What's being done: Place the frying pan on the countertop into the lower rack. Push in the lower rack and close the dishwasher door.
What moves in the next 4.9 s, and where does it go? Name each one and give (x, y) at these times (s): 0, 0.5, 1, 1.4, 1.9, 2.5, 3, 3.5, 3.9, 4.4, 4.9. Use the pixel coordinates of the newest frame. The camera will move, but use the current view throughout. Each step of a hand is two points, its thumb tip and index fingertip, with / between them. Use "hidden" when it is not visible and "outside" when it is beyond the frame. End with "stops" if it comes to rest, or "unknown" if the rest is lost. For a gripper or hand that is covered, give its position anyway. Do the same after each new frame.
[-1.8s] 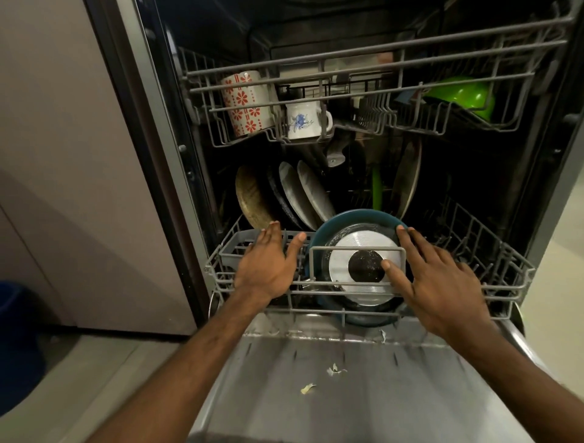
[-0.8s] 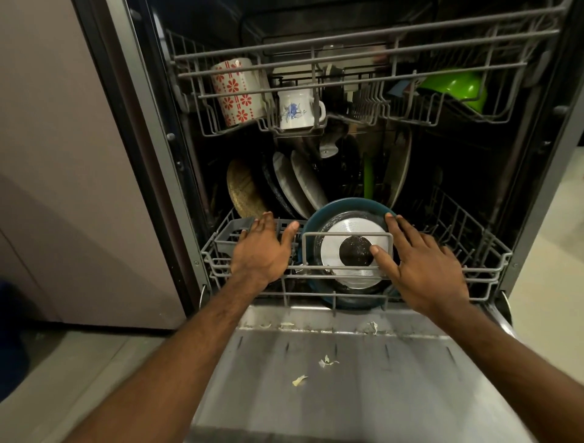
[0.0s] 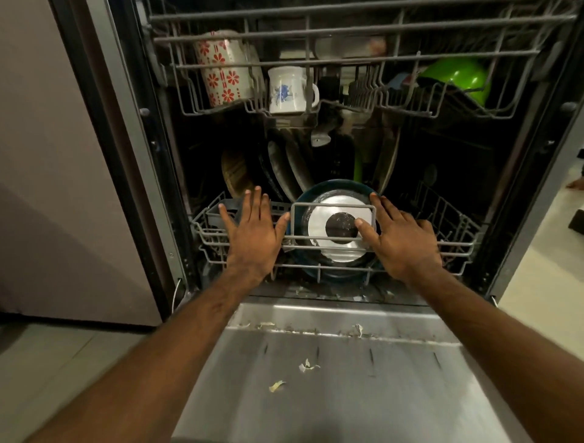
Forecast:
grey wire lower dish rack: (336, 224) (327, 255) (327, 255) (327, 255) (327, 255) (327, 255) (327, 255) (327, 255) (327, 255) hidden hidden
stainless steel dishwasher door: (338, 393) (338, 393) (338, 393) (338, 393) (338, 393) outside outside hidden outside outside outside
left hand: (287, 214)/(265, 192) (302, 270)/(265, 225) outside/(266, 398) outside unknown
right hand: (361, 221)/(375, 192) (364, 218)/(405, 187) (369, 438)/(404, 355) outside unknown

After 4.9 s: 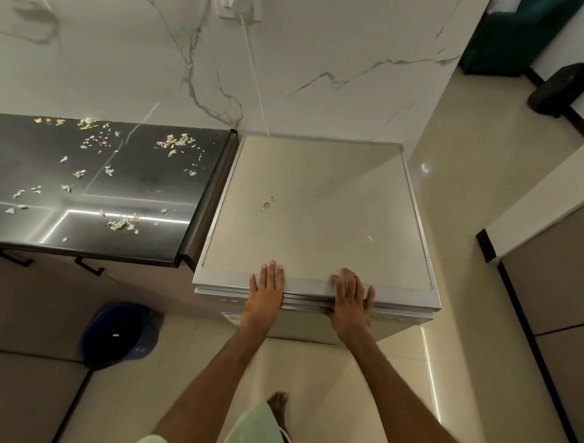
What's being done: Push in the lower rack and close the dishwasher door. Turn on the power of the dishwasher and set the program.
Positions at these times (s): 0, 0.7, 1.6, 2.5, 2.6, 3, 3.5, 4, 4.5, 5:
left hand: (271, 300)/(275, 265) (270, 312)/(277, 268) (278, 298)/(276, 266) (242, 149)/(245, 125) (222, 90)/(230, 59) outside outside outside outside (227, 165)/(228, 162)
right hand: (320, 317)/(334, 280) (333, 312)/(335, 281) (323, 318)/(334, 282) (272, 191)/(288, 184) (259, 165)/(274, 158) (229, 91)/(233, 55) (221, 42)/(223, 1) (220, 46)/(223, 2) (221, 62)/(222, 20) (250, 169)/(258, 137)

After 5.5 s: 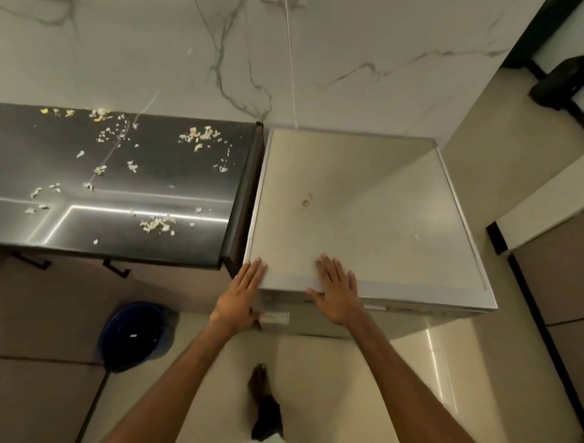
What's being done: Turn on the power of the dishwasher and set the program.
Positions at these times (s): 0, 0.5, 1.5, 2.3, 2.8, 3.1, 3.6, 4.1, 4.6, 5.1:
left hand: (264, 317)/(261, 264) (268, 302)/(259, 265) (264, 302)/(257, 266) (281, 300)/(257, 271) stops
right hand: (307, 292)/(320, 258) (314, 307)/(321, 261) (313, 305)/(320, 262) (321, 308)/(321, 262) (323, 309)/(321, 263) (323, 308)/(321, 263) (324, 308)/(320, 263) (331, 308)/(321, 263) (328, 308)/(320, 263) (326, 309)/(321, 264)

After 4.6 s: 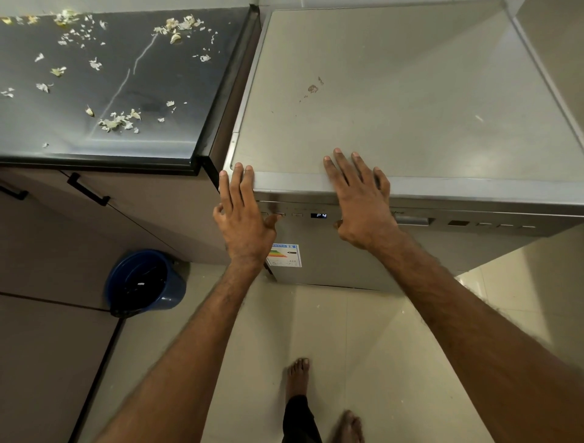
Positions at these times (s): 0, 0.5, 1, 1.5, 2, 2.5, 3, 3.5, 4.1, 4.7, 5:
left hand: (279, 217)/(243, 171) (280, 216)/(245, 170) (298, 226)/(267, 173) (481, 246)/(470, 170) (476, 243)/(478, 173) (480, 240)/(469, 176) (483, 239)/(475, 173) (485, 240)/(477, 172) (489, 239)/(475, 173) (480, 298)/(453, 240) (481, 332)/(443, 271)
right hand: (344, 223)/(331, 154) (341, 224)/(332, 155) (351, 219)/(348, 161) (505, 273)/(495, 272) (527, 226)/(502, 251) (522, 230)/(504, 253) (514, 241)/(493, 266) (513, 240)/(491, 265) (518, 239)/(499, 265) (534, 249)/(496, 276) (510, 302)/(481, 282)

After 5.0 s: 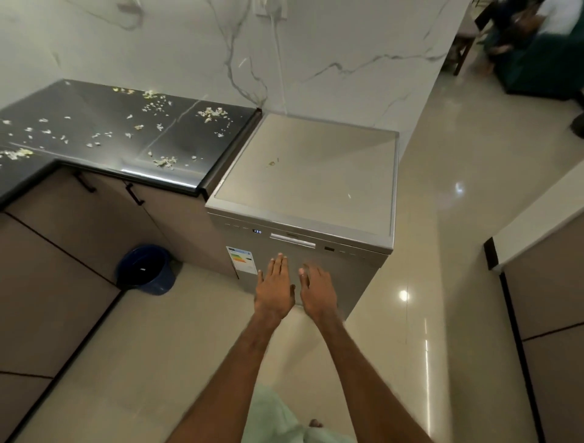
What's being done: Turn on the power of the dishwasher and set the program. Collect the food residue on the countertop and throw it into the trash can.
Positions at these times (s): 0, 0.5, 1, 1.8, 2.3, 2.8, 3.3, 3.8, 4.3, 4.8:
pile of white food scraps: (165, 162) (165, 162) (165, 162) (165, 162) (165, 162) (165, 162) (163, 159) (161, 157) (159, 154) (159, 150)
pile of white and yellow food scraps: (213, 114) (213, 114) (213, 114) (213, 114) (213, 114) (213, 114) (213, 114) (213, 114) (213, 114) (202, 106)
left hand: (291, 282)/(282, 254) (282, 297)/(267, 271) (274, 296)/(261, 271) (208, 246)/(201, 222) (174, 227)/(164, 207) (145, 178)/(131, 165) (140, 158)/(131, 158) (133, 146)/(138, 140) (161, 147)/(166, 134) (165, 135)/(165, 134)
right hand: (303, 271)/(305, 266) (307, 294)/(318, 276) (301, 290)/(310, 271) (232, 242)/(245, 227) (199, 214)/(210, 203) (183, 151)/(200, 148) (149, 150)/(173, 148) (157, 156)/(151, 148) (213, 123)/(226, 119) (204, 106)/(214, 103)

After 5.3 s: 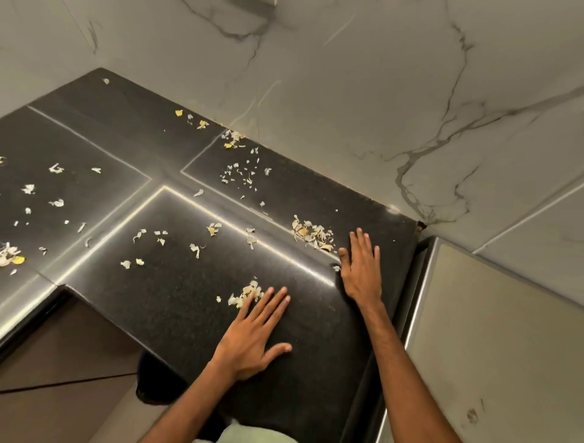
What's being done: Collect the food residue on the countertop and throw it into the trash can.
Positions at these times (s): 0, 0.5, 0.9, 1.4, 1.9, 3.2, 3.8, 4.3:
pile of white food scraps: (246, 295) (250, 291) (238, 287) (259, 281) (248, 285) hidden hidden hidden
pile of white and yellow food scraps: (313, 234) (313, 234) (302, 230) (285, 237) (274, 240) (224, 235) (221, 240) (166, 237)
left hand: (291, 344)/(285, 298) (284, 306)/(283, 269) (289, 305)/(282, 268) (265, 294)/(247, 261) (249, 283)/(226, 259) (201, 281)/(178, 258) (167, 267)/(142, 242) (173, 257)/(151, 231)
right hand: (343, 247)/(354, 232) (367, 225)/(381, 212) (306, 248)/(312, 224) (303, 233)/(302, 213) (265, 253)/(286, 234) (205, 263)/(238, 234) (232, 234)/(254, 211) (168, 233)/(180, 225)

